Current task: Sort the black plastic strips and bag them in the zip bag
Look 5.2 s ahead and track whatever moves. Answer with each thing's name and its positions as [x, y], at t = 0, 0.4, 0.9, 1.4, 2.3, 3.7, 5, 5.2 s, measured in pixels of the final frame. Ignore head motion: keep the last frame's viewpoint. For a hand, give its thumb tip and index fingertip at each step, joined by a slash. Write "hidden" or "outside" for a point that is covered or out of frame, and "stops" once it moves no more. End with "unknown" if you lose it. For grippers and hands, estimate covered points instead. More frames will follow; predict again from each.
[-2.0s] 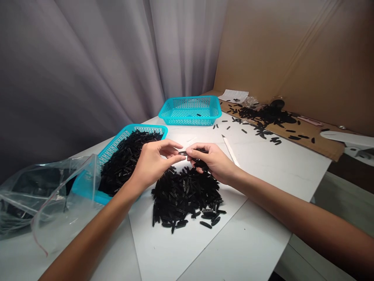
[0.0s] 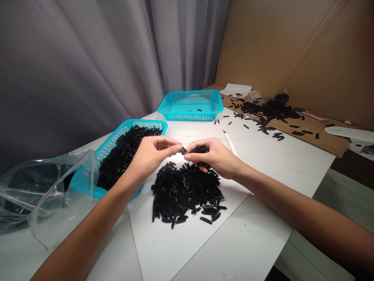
handful of black plastic strips: [199, 153] [199, 154] [199, 156] [204, 158] [205, 157] [203, 151] [200, 161] [199, 163]
left hand: [187, 147]/[184, 147] [190, 150]/[186, 152] [189, 152]/[186, 155] [189, 151]/[192, 153] [188, 151]/[192, 153] [188, 146]/[187, 146] [192, 162]/[195, 144] [197, 172]/[203, 160]
right hand: [182, 159]/[185, 157] [180, 161]/[189, 161] [181, 163]/[189, 164] [188, 150]/[193, 156] [188, 148]/[192, 154] [188, 143]/[195, 154] [190, 142]/[186, 149] [192, 138]/[191, 151]

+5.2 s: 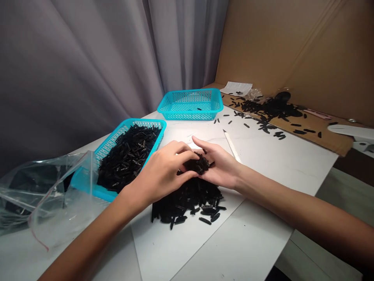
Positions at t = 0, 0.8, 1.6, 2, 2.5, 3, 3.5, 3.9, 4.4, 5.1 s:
handful of black plastic strips: [198, 164] [199, 163] [201, 154] [199, 153] [198, 152] [199, 153] [198, 152] [198, 152] [199, 160] [203, 147]
left hand: [196, 172]/[202, 161] [187, 154]/[188, 143] [184, 152]/[184, 142] [185, 154]/[181, 137] [185, 154]/[182, 140] [183, 154]/[180, 140] [184, 153]/[181, 142] [186, 151]/[182, 141] [180, 149]/[186, 147] [192, 151]/[188, 146]
right hand: [190, 138]/[189, 151] [184, 151]/[184, 151] [187, 147]/[190, 147] [185, 148]/[187, 147] [184, 149]/[186, 151] [183, 149]/[183, 151] [181, 153]/[185, 155] [180, 153]/[185, 155] [184, 151]/[184, 156] [189, 143]/[189, 147]

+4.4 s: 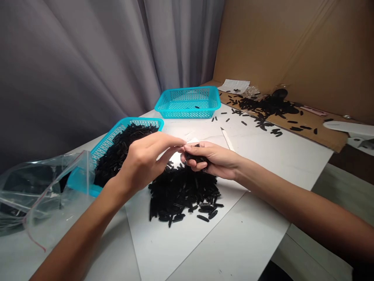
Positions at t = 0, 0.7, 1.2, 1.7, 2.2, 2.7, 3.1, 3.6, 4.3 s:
handful of black plastic strips: [196, 158] [200, 145] [200, 146] [200, 144] [201, 144] [199, 147] [200, 148] [200, 149] [195, 157]
left hand: [177, 147]/[183, 145] [189, 149]/[185, 144] [184, 140]/[185, 143] [184, 137]/[184, 146] [174, 134]/[177, 144] [185, 143]/[184, 150] [182, 141]/[183, 148] [184, 140]/[184, 149] [147, 130]/[148, 127]
right hand: [181, 149]/[182, 154] [186, 141]/[186, 145] [185, 141]/[187, 148] [185, 140]/[187, 147] [184, 140]/[188, 147] [185, 141]/[186, 146] [185, 143]/[189, 147] [184, 145]/[190, 152] [180, 148]/[185, 155]

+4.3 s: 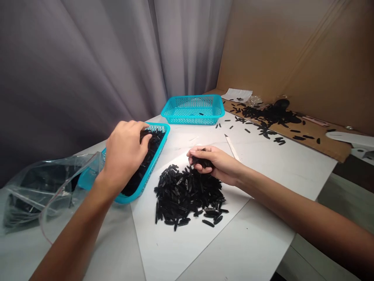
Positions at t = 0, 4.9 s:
clear zip bag with black strips: [50, 195] outside
left hand: [156, 134]/[157, 131] outside/[1, 222]

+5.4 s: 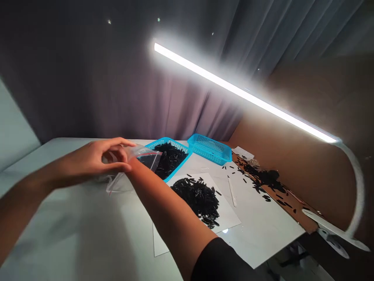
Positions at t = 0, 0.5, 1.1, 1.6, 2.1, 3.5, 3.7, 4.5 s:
clear zip bag with black strips: [122, 165] [123, 164] [123, 168] [124, 176] [129, 220] [143, 204] [142, 202] [136, 196]
blue basket full of black strips: [167, 158] [167, 158] [167, 158] [167, 158] hidden [158, 149] stops
left hand: [127, 156]/[128, 146] [95, 149]/[92, 146] [91, 151]/[86, 149] [90, 154]/[87, 154] unknown

